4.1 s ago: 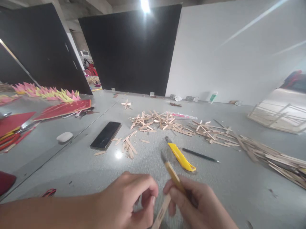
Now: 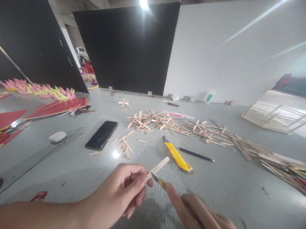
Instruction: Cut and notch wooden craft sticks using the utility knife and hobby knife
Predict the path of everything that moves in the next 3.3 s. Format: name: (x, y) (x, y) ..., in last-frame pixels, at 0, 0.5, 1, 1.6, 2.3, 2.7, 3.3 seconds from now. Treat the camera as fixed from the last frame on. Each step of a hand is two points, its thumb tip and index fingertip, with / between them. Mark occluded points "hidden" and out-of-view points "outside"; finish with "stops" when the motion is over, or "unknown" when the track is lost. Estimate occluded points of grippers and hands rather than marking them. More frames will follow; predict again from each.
wooden craft stick with marked slot: (157, 169) (155, 169) (155, 164) (157, 168) (156, 166) (154, 166) (153, 176)
slim hobby knife with gold handle: hidden hidden (169, 173) (172, 171) (175, 170) (168, 175) (164, 185)
left hand: (153, 171)/(148, 190) (152, 172)/(149, 190) (151, 166)/(149, 184) (152, 171)/(147, 188) (154, 170)/(150, 186) (153, 168)/(146, 186) (154, 179)/(148, 186)

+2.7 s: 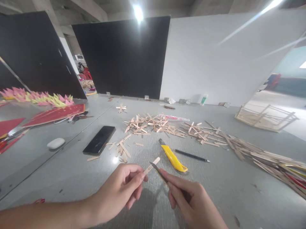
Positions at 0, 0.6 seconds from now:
wooden craft stick with marked slot: (150, 169) (150, 179)
slim hobby knife with gold handle: (164, 177) (160, 188)
left hand: (148, 171)/(142, 189) (151, 181)/(145, 189)
right hand: (170, 183)/(157, 172) (163, 190)/(152, 186)

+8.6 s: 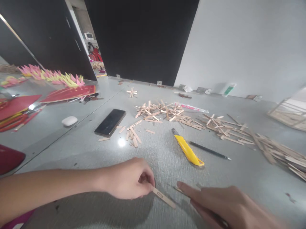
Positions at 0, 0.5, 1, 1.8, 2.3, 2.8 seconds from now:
wooden craft stick with marked slot: (162, 197) (163, 189) (165, 187) (164, 176) stops
slim hobby knife with gold handle: hidden hidden (185, 197) (176, 183) (169, 183) (169, 184)
left hand: (152, 192)/(151, 200) (156, 187)/(150, 197) (156, 185)/(150, 193) (157, 178)/(150, 188) (159, 179)/(148, 191) (164, 177)/(153, 189)

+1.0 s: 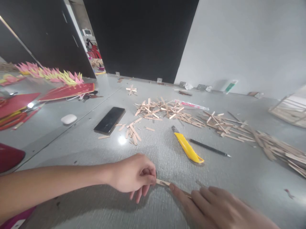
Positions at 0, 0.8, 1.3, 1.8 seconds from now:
wooden craft stick with marked slot: (164, 184) (164, 173) stops
slim hobby knife with gold handle: (184, 193) (176, 179) (168, 180) (169, 180)
left hand: (156, 182)/(150, 189) (157, 175)/(150, 185) (159, 175)/(148, 187) (163, 174)/(152, 185)
right hand: (199, 206)/(174, 185) (194, 185)/(189, 190) (177, 187)/(180, 196) (178, 189)/(173, 179)

